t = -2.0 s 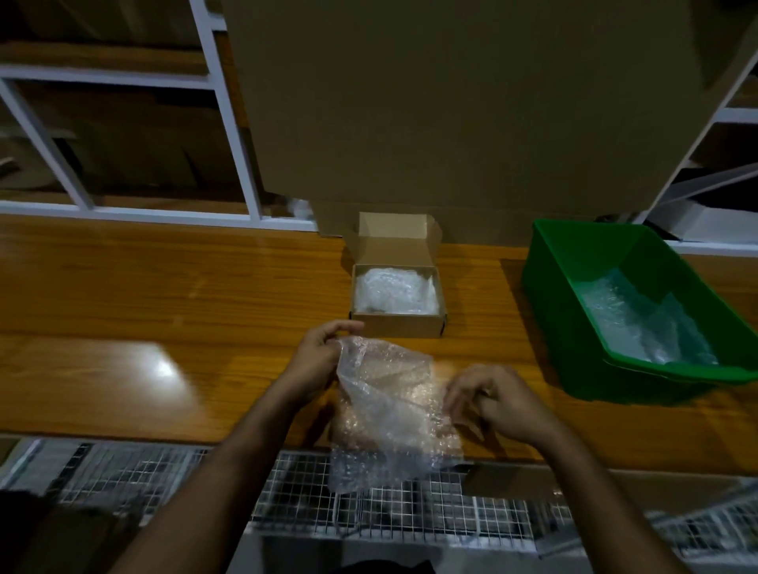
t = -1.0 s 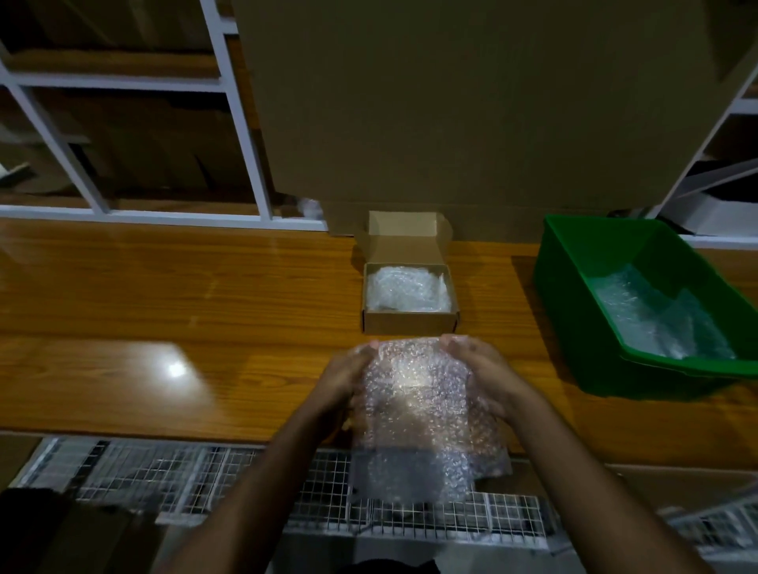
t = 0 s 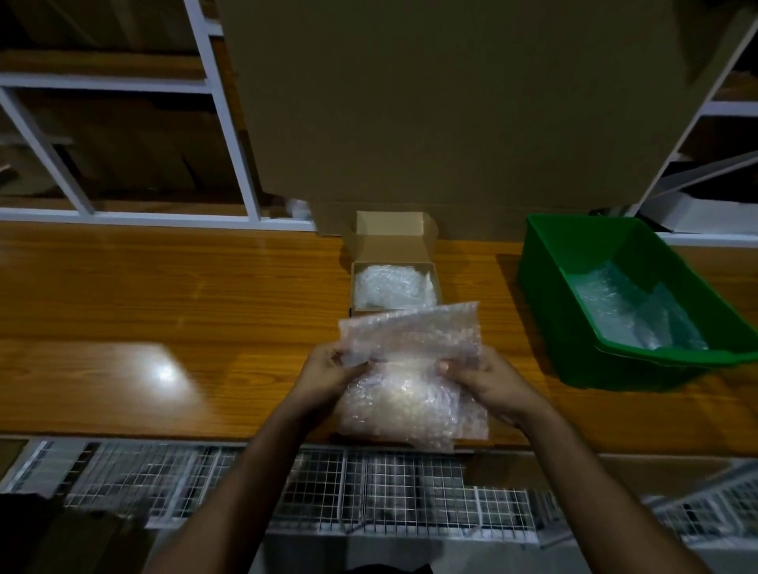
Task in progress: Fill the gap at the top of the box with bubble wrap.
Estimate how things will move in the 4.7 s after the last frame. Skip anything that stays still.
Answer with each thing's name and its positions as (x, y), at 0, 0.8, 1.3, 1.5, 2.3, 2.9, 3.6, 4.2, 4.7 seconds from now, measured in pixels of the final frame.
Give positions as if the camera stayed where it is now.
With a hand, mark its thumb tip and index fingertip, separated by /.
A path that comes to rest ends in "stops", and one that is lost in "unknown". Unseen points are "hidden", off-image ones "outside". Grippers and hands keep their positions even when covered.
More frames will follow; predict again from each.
clear bubble wrap sheet: (411, 376) (374, 359) (396, 277) (396, 285) (391, 287) (392, 287) (395, 282) (379, 290) (378, 283)
left hand: (374, 365)/(378, 355) (342, 343)/(343, 328) (367, 280)/(365, 263) (364, 287)/(363, 278) (370, 294)/(367, 262) (363, 287)/(360, 273) (375, 268)/(370, 242) (362, 283)/(360, 278) (376, 312)/(368, 309)
right hand: (434, 364)/(432, 363) (427, 345)/(428, 331) (445, 276)/(431, 272) (427, 285)/(424, 286) (417, 300)/(420, 264) (426, 301)/(425, 286) (429, 307)/(428, 286) (382, 294)/(367, 275) (370, 300)/(360, 280)

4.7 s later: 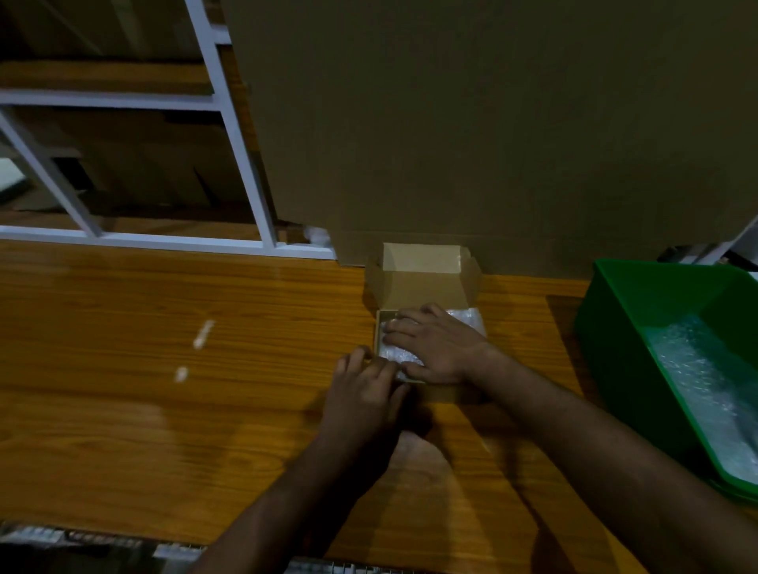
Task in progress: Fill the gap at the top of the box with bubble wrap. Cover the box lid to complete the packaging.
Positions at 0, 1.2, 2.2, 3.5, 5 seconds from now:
clear bubble wrap sheet: (409, 346) (455, 346) (444, 347) (431, 354) hidden
small brown cardboard box: (426, 335) (426, 335) (426, 335) (431, 342) (431, 373)
left hand: (406, 385)/(395, 375) (453, 353)/(450, 313) (451, 371)/(458, 338) (376, 326)/(380, 286) (383, 385)/(368, 371)
right hand: (399, 366)/(386, 335) (474, 352)/(473, 320) (476, 344)/(479, 350) (492, 320)/(491, 280) (487, 396)/(496, 379)

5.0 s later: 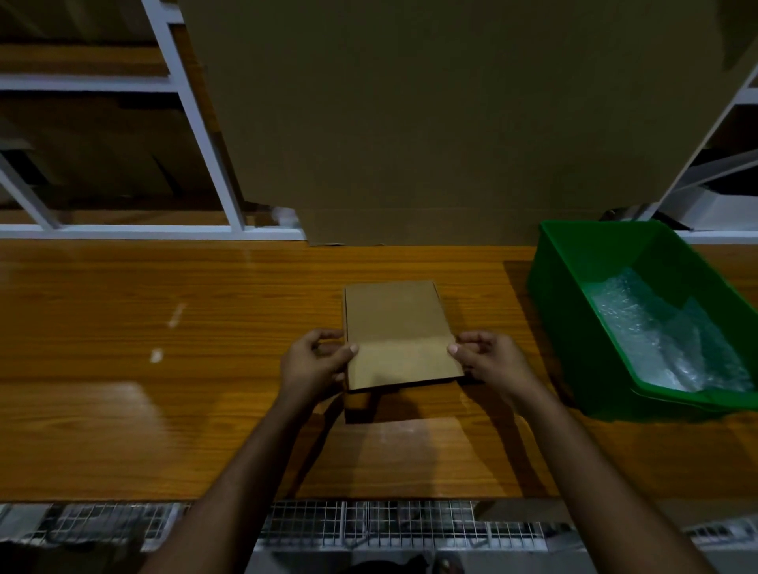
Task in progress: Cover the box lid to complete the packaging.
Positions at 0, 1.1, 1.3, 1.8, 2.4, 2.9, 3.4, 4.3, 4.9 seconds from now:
small brown cardboard box: (399, 334) (400, 335) (399, 334) (398, 334) (400, 334) (397, 335) (399, 331) (409, 327) (409, 322)
left hand: (354, 344)/(340, 333) (351, 369)/(349, 366) (352, 367)/(351, 367) (352, 366)/(339, 338) (348, 361)/(343, 321) (348, 357)/(343, 318) (353, 361)/(348, 324) (372, 325)/(357, 279) (372, 323)/(350, 267)
right hand: (449, 347)/(457, 334) (453, 353)/(458, 343) (453, 350)/(458, 343) (450, 366)/(459, 342) (451, 367)/(460, 353) (452, 369)/(447, 351) (450, 367)/(450, 341) (472, 309)/(473, 304) (473, 280)/(476, 269)

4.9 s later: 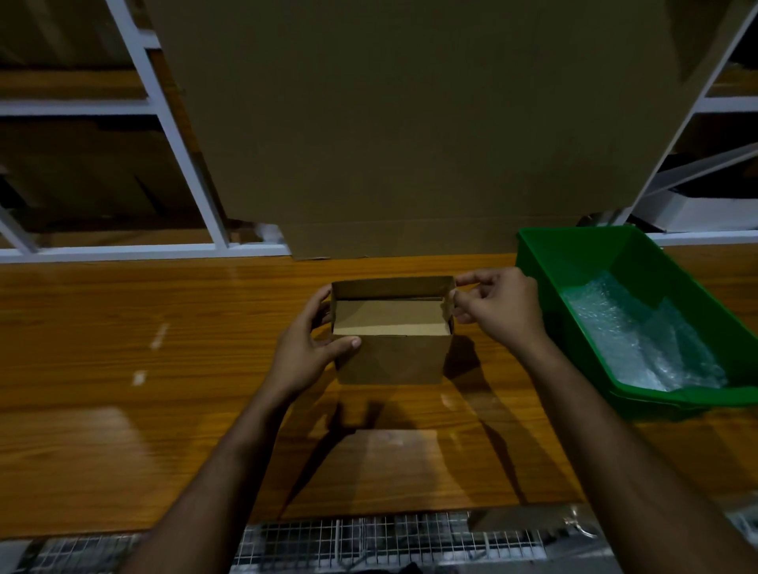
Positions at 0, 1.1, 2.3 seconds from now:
left hand: (355, 336)/(332, 281) (348, 341)/(342, 314) (345, 371)/(331, 345)
right hand: (454, 289)/(455, 278) (447, 340)/(446, 322) (437, 365)/(436, 362)

